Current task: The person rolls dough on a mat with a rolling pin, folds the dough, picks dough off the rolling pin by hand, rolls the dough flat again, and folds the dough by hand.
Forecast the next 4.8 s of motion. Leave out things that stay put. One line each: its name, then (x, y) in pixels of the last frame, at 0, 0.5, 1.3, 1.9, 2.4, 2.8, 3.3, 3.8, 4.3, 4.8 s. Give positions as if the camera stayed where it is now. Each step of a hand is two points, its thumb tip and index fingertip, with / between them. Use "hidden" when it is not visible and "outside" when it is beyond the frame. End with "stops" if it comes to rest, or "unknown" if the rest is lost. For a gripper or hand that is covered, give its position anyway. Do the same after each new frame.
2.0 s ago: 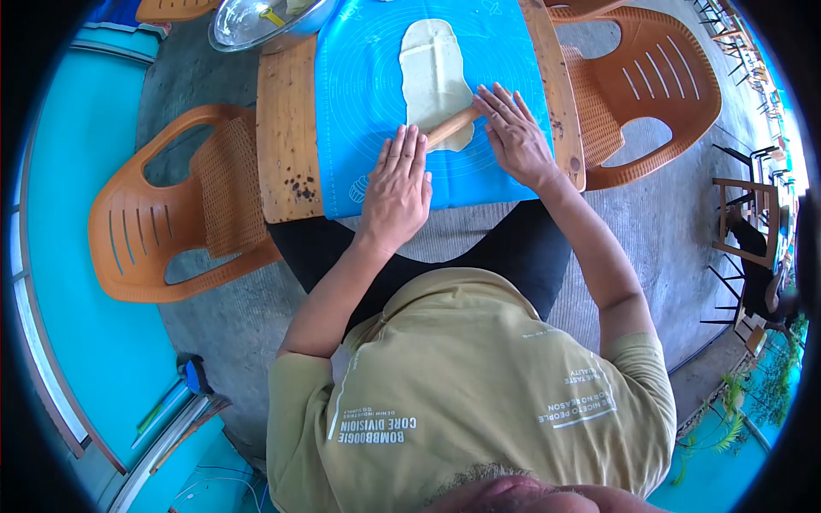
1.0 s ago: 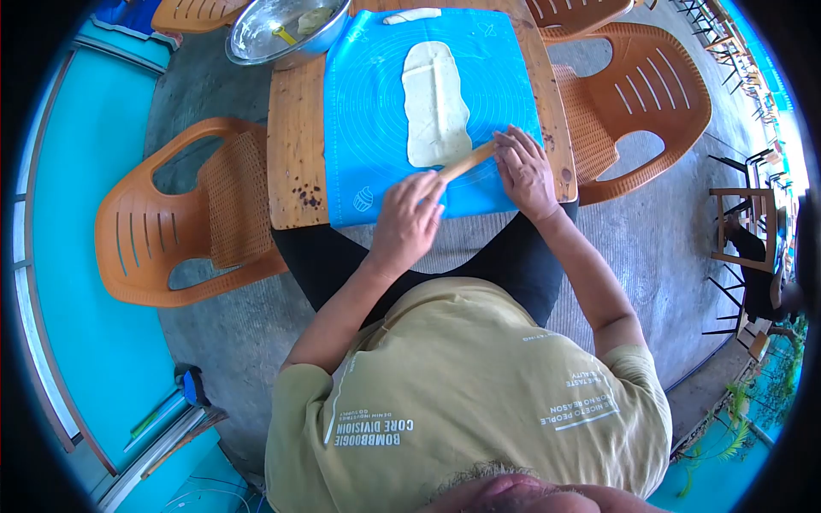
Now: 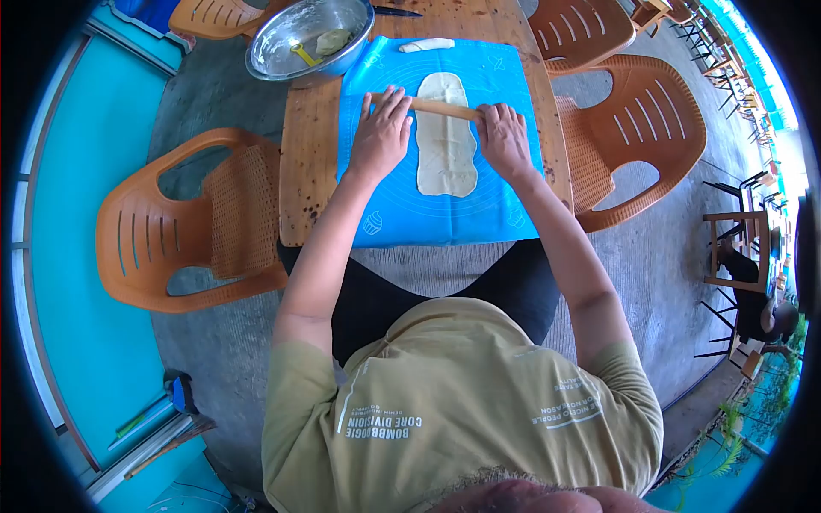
wooden rolling pin: (440, 109) (439, 98) (445, 84) (442, 77) (438, 72) (438, 65) (435, 59) (440, 90) (446, 100) (521, 81)
left hand: (410, 114)/(408, 95) (416, 94)/(408, 75) (421, 64)/(405, 46) (422, 53)/(403, 32) (414, 104)/(394, 83) (417, 107)/(394, 83) (415, 108)/(394, 83) (415, 110)/(393, 86) (396, 103)/(372, 79) (425, 92)/(421, 77)
right hand: (476, 115)/(479, 107) (466, 91)/(473, 71) unknown

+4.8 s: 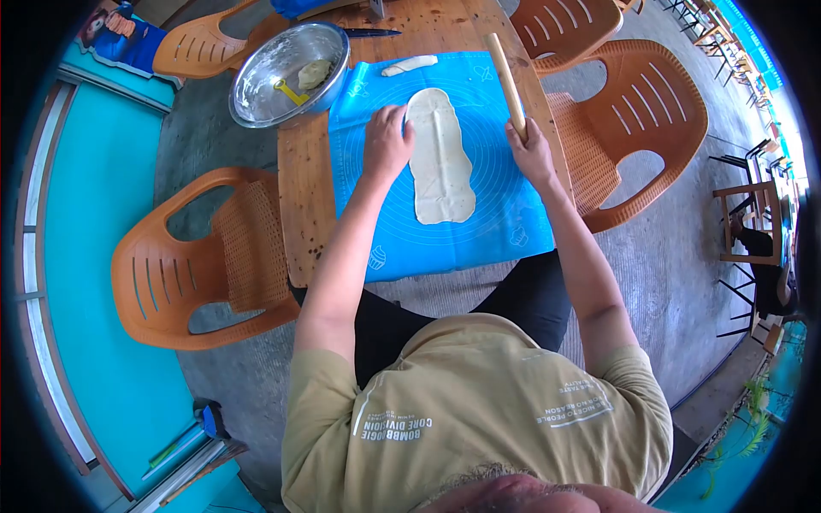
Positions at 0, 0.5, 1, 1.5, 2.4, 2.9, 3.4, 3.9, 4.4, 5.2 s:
wooden rolling pin: (509, 92) (524, 92) (524, 93) (523, 91) (524, 93) (523, 92) (478, 106) (430, 141) (448, 139) (446, 130)
flattened dough sheet: (440, 155) (437, 156) (437, 157) (440, 159) (443, 172) (442, 172) (441, 172) stops
left hand: (412, 119)/(405, 103) (432, 93)/(429, 83) (433, 92)/(431, 86) (436, 94)/(432, 92) (444, 160)/(447, 153) (447, 177)/(443, 161) (435, 187)/(432, 171) (408, 128)/(405, 107) (436, 123)/(440, 102) (389, 120)/(369, 96)
right hand: (505, 119)/(514, 126) (514, 116)/(518, 128) (514, 117)/(519, 129) (513, 116)/(520, 132) (512, 117)/(516, 126) (517, 116)/(514, 126) (487, 134)/(496, 128) (437, 168)/(443, 150) (454, 158)/(469, 130) (438, 154)/(439, 123)

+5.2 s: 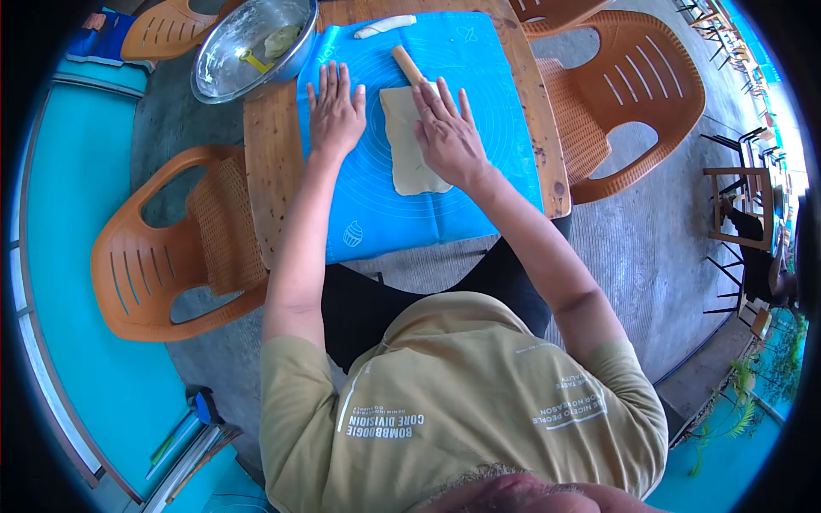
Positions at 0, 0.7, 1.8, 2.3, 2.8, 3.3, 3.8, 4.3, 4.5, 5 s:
wooden rolling pin: (425, 92) (430, 87) (435, 108) (413, 112) (417, 115) (406, 121) (411, 125) stops
left hand: (362, 84)/(340, 60) (357, 96)/(330, 72) (352, 94)/(328, 72) (348, 94)/(327, 74) (346, 94)/(325, 73) (335, 103)/(315, 82) unknown
right hand: (417, 119)/(418, 85) (402, 91)/(418, 55) (425, 102)/(434, 73) (376, 127)/(401, 79) (387, 108)/(409, 65) (366, 121)/(388, 74) (430, 88)/(452, 61) unknown

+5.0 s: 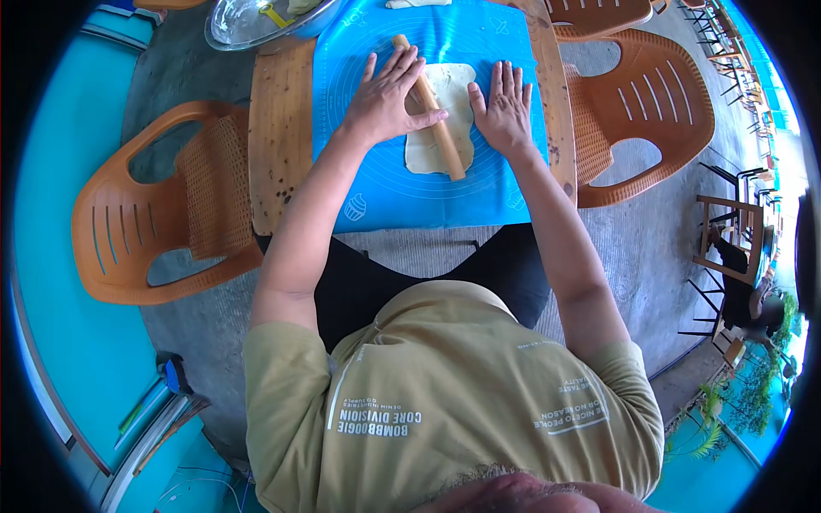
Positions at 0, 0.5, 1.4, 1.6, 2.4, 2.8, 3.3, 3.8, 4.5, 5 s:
left hand: (444, 117)/(421, 55) (432, 119)/(414, 56) (437, 119)/(408, 48) (433, 122)/(406, 51) (403, 103)/(401, 76) (406, 114)/(408, 87) (415, 109)/(410, 74) (421, 114)/(411, 78) stops

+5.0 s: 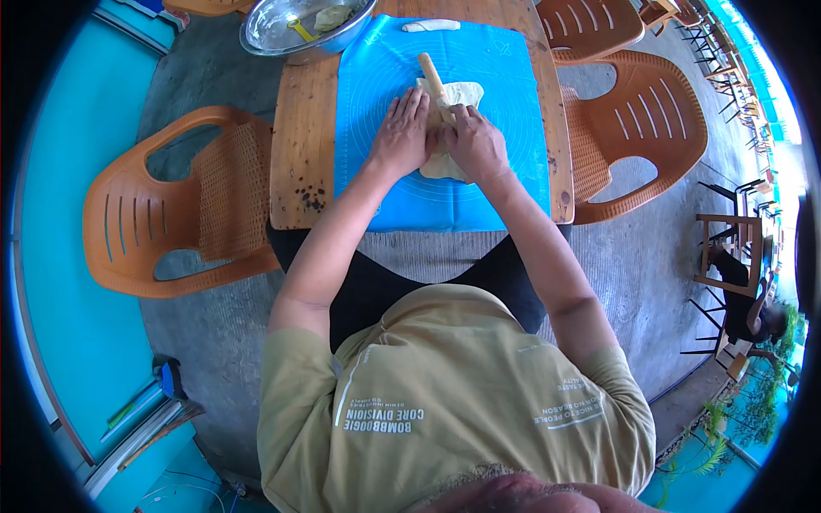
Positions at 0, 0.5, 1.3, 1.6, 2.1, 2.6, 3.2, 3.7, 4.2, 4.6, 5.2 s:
wooden rolling pin: (445, 110) (445, 112) (464, 106) (470, 96) (500, 60) (461, 81) (463, 97) (458, 96) (460, 114) stops
left hand: (434, 124)/(424, 90) (436, 127)/(429, 92) (438, 130)/(428, 92) (435, 129)/(428, 92) (437, 131)/(430, 86) (472, 111)/(477, 101) (467, 149)/(449, 124) (460, 142)/(456, 131) (449, 137)/(464, 139) (441, 137)/(468, 140) (456, 156)/(455, 152)
right hand: (445, 125)/(454, 111) (443, 124)/(453, 108) (465, 106)/(469, 99) (478, 103)/(478, 90) (510, 64)/(501, 75) (472, 98)/(460, 89) (458, 91)/(460, 105) (468, 91)/(469, 74) (464, 93)/(470, 84) (462, 98)/(467, 88) (467, 100)/(475, 91)

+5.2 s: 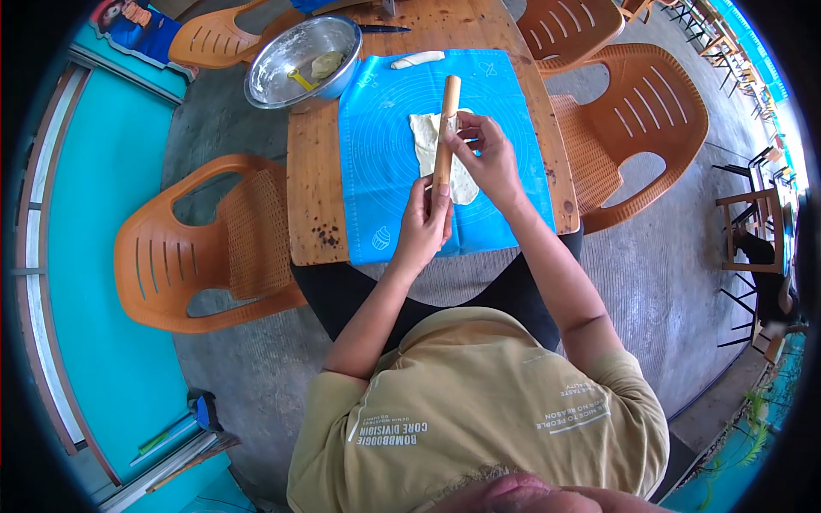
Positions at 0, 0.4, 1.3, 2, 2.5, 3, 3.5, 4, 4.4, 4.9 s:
wooden rolling pin: (444, 149) (441, 148) (444, 146) (444, 146) (442, 145) (439, 141) (448, 141) (444, 129) (436, 136) (428, 134)
left hand: (446, 183)/(447, 179) (450, 189)/(435, 175) (452, 185)/(442, 173) (447, 180)/(447, 177) (450, 182)/(436, 168) (444, 183)/(424, 161) (454, 181)/(437, 159) (456, 172)/(441, 156) (445, 172)/(434, 166) (433, 176)/(411, 154)
right hand: (450, 129)/(457, 118) (450, 117)/(452, 123) (452, 111)/(454, 114) (463, 110)/(457, 112) (451, 121)/(454, 120) (450, 125)/(454, 118) (449, 126)/(458, 120) (453, 110)/(454, 116) (454, 107)/(446, 112) (436, 116)/(437, 118)

